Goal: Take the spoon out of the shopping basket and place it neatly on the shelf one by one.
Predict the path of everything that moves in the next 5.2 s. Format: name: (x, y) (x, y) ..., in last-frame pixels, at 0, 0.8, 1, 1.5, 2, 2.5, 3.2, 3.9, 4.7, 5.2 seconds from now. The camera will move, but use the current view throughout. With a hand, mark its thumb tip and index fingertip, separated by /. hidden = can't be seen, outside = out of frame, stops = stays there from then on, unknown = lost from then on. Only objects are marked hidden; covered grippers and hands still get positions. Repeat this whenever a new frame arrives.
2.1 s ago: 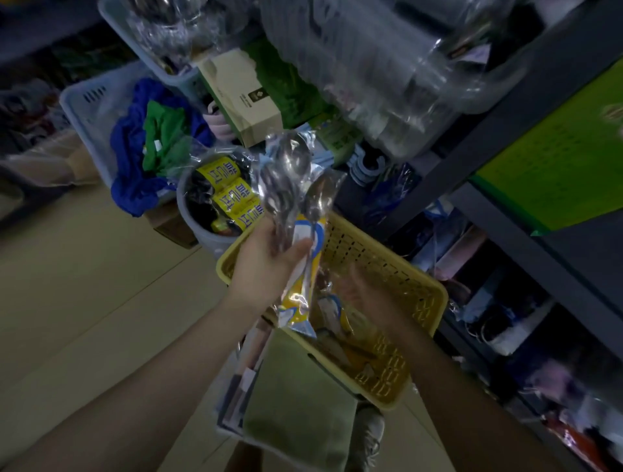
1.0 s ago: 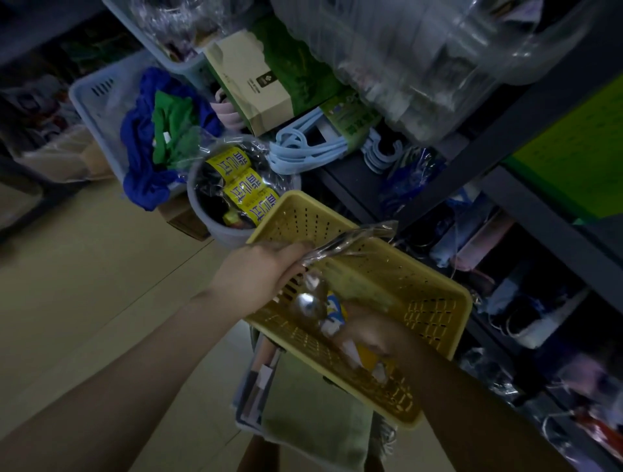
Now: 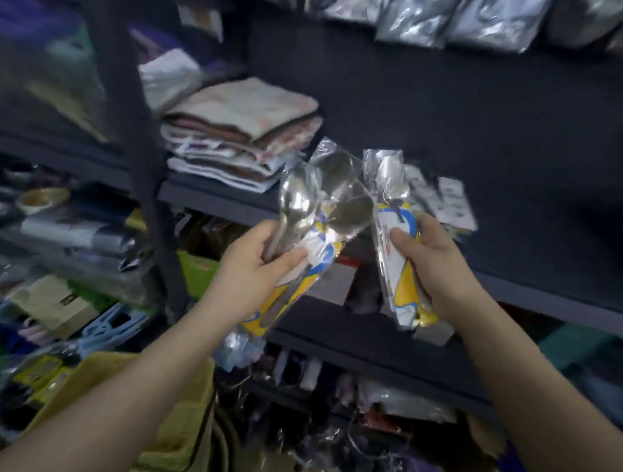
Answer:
bunch of mixed packaged spoons: (307, 238) (392, 210) (394, 212) (409, 202) hidden hidden hidden hidden hidden hidden
bunch of yellow-card spoon packs: (397, 243) (481, 191) (495, 175) (495, 175) (495, 175) (495, 175) (495, 175) (495, 175) hidden hidden
spoon in clear blue-tag bag: hidden hidden hidden (382, 205) (395, 201) (441, 211) (403, 160) (347, 174) (328, 162) (323, 169)
spoon in clear blue-tag bag: hidden hidden hidden (400, 210) (407, 201) (461, 214) (452, 227) stops
spoon in clear blue-tag bag: hidden hidden hidden (447, 214) (504, 223) stops
yellow-card spoon pack: hidden hidden hidden hidden hidden hidden (474, 195) (463, 135) (355, 159) (350, 162)
left hand: (309, 251)/(299, 256) (421, 194)/(403, 174) (408, 188)/(397, 189) (417, 180)/(410, 171) (403, 205)/(395, 199) (439, 193)/(433, 178) (400, 163)/(402, 163) (360, 171)/(348, 184) (352, 164)/(348, 154) (347, 173)/(344, 169)
right hand: (388, 230)/(386, 222) (439, 213)/(434, 180) (410, 226)/(409, 183) (441, 199)/(438, 183) (413, 178)/(401, 175) (450, 182)/(473, 165) (456, 141)/(452, 150) (464, 90)/(465, 89) unknown

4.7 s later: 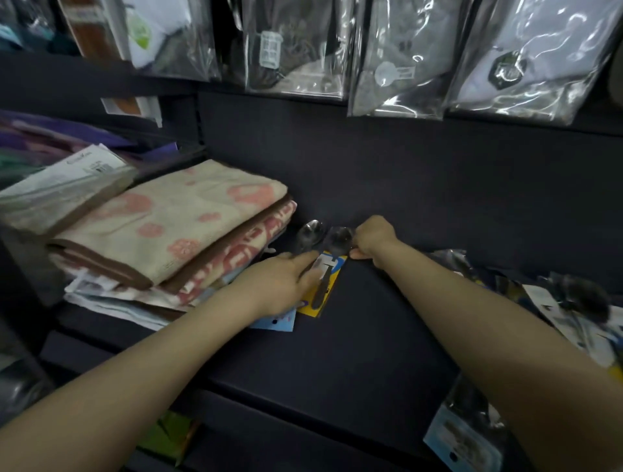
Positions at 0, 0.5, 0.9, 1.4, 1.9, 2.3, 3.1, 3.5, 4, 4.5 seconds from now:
spoon in clear blue-tag bag: (292, 272) (287, 281) (291, 284) (336, 280) (599, 359) (598, 368) (598, 368) hidden hidden hidden
spoon in clear blue-tag bag: (475, 404) (475, 404) (475, 404) (475, 404) (486, 391) (521, 394) (502, 397) stops
yellow-card spoon pack: (326, 272) (320, 274) (346, 316) (345, 310) (345, 310) (345, 310) (350, 311) (337, 308) (352, 336) (352, 336)
yellow-card spoon pack: hidden hidden hidden hidden hidden hidden hidden hidden (413, 261) (340, 310)
yellow-card spoon pack: hidden hidden hidden hidden hidden hidden hidden hidden (446, 286) (430, 302)
yellow-card spoon pack: hidden hidden hidden hidden hidden hidden hidden hidden (471, 295) (445, 305)
left hand: (324, 276)/(322, 254) (319, 288)/(318, 274) (293, 301)/(286, 272) (333, 257)/(331, 258) (507, 385)/(453, 377) (518, 364)/(520, 361) (370, 323)/(369, 282) (375, 295)/(366, 276) (439, 258)/(425, 250) (340, 298)/(340, 289)

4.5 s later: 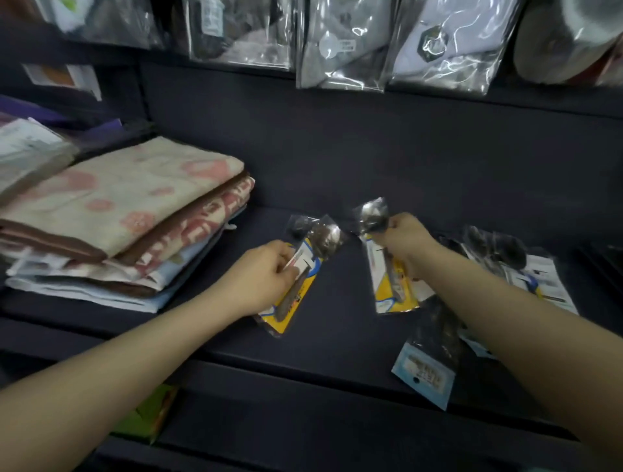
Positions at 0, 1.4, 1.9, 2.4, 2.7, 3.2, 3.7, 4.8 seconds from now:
yellow-card spoon pack: (287, 263) (268, 231) (268, 232) (249, 233) stops
yellow-card spoon pack: (300, 275) (295, 244) (290, 248) (279, 238) (282, 234) (279, 235) (277, 233) (267, 234)
yellow-card spoon pack: (382, 263) (377, 275) (317, 258) (304, 254) (303, 252) (296, 247) (298, 243) (290, 247)
yellow-card spoon pack: (394, 265) (389, 276) (342, 266) (337, 265) (333, 255) (317, 260) (320, 252) (307, 256)
left hand: (299, 264)/(299, 256) (301, 253)/(293, 226) (287, 256)/(291, 231) (306, 277)/(312, 241) (299, 271)/(311, 250) (291, 282)/(305, 246) (288, 270)/(300, 243) (271, 272)/(275, 239)
right hand: (368, 235)/(371, 239) (352, 223)/(351, 218) (314, 208)/(327, 217) (329, 211)/(359, 213) (324, 187)/(336, 196) (318, 218)/(323, 217) (334, 210)/(330, 204) (315, 207)/(317, 210)

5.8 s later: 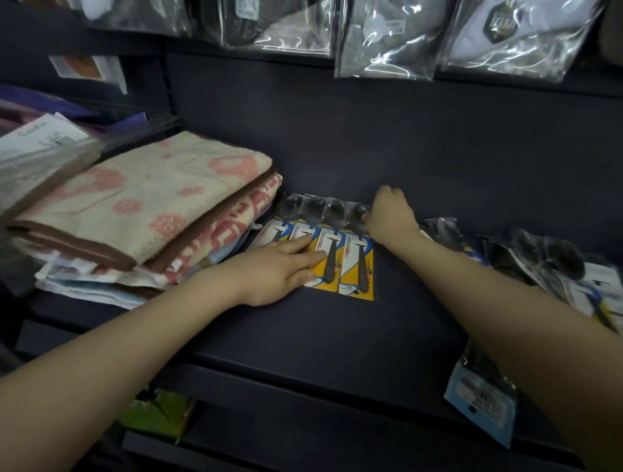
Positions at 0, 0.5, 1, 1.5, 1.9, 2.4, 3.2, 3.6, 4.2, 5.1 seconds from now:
spoon in clear blue-tag bag: hidden hidden hidden hidden hidden hidden hidden hidden (598, 341) (516, 341)
spoon in clear blue-tag bag: (487, 370) (487, 370) (487, 370) (487, 370) (487, 370) (487, 370) (487, 370) (487, 370) (497, 350) (469, 323)
yellow-card spoon pack: (357, 256) (354, 242) (352, 242) (354, 247) (352, 254) stops
large yellow-card spoon pack: (446, 266) (446, 266) (438, 267) (469, 199) (443, 261) (327, 322) (254, 269) (243, 276) (237, 278) (237, 278)
left hand: (315, 274)/(328, 248) (310, 266)/(323, 244) (363, 294)/(373, 269) (401, 288)/(399, 246) (415, 279)/(370, 215) (326, 317)/(330, 283) (243, 327)/(257, 301) (250, 300)/(261, 275) (518, 389)/(519, 332) (518, 305)/(538, 326)
right hand: (371, 215)/(379, 201) (322, 268)/(341, 232) (437, 295)/(454, 276) (506, 220)/(495, 213) (439, 282)/(445, 295) (371, 232)/(379, 236) (278, 226)/(289, 234) (333, 238)/(325, 230) (534, 325)/(529, 314) (533, 292)/(520, 317)

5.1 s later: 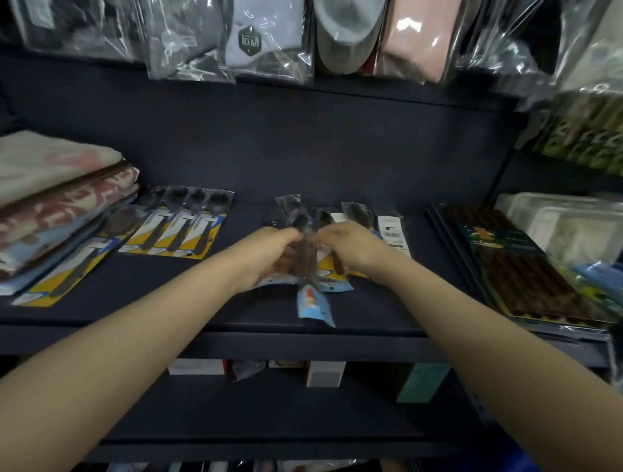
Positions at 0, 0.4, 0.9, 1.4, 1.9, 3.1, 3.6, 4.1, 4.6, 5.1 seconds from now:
spoon in clear blue-tag bag: (308, 268) (310, 276) (298, 267) (259, 266) (276, 255) (335, 256) (434, 279) (420, 250) (423, 253) (425, 257)
spoon in clear blue-tag bag: (282, 263) (275, 272) (269, 268) (237, 255) hidden hidden hidden hidden hidden hidden
spoon in clear blue-tag bag: (331, 263) (331, 263) (331, 263) (275, 254) hidden hidden (370, 241) (370, 241) (370, 241) (403, 236)
yellow-card spoon pack: hidden hidden hidden hidden hidden hidden hidden (374, 207) (293, 217) (289, 222)
left hand: (305, 241)/(313, 251) (333, 282)/(307, 242) (314, 270)/(323, 238) (287, 247)/(279, 244) (292, 258)/(289, 228) (375, 225)/(386, 202) (356, 265)/(367, 244) (318, 237)/(328, 227) (321, 264)/(344, 248) (375, 252)/(394, 237)
right hand: (319, 232)/(317, 253) (325, 245)/(345, 261) (326, 264)/(311, 252) (309, 272)/(297, 257) (369, 248)/(382, 236) (349, 199)/(344, 208) (387, 248)/(405, 247) (378, 213)/(384, 212) (365, 231)/(382, 240) (398, 227)/(402, 223)

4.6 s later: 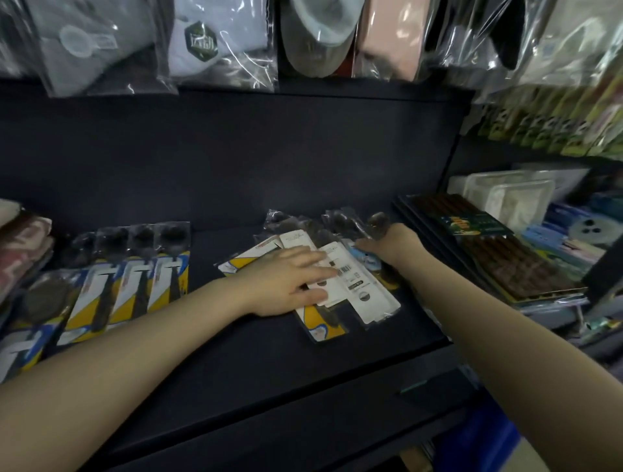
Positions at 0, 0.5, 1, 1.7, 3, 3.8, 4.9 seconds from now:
spoon in clear blue-tag bag: (422, 257) (421, 258) (398, 248) (391, 244) stops
spoon in clear blue-tag bag: (362, 255) (394, 241) (362, 234) (363, 240) stops
yellow-card spoon pack: (307, 258) (305, 265) (305, 265) (242, 265) (129, 239) (181, 271) (188, 283)
yellow-card spoon pack: hidden hidden hidden (289, 250) hidden hidden (285, 236)
left hand: (325, 291)/(341, 267) (379, 267)/(389, 244) (344, 272)/(348, 246) (235, 269)/(215, 262) (100, 252)/(112, 255) (187, 322)/(183, 279) (199, 263)/(180, 234)
right hand: (354, 242)/(370, 247) (385, 231)/(386, 226) (360, 235)/(378, 220) (266, 285)/(257, 277) (227, 268)/(188, 254) (209, 233)/(208, 235) (252, 196)/(264, 202)

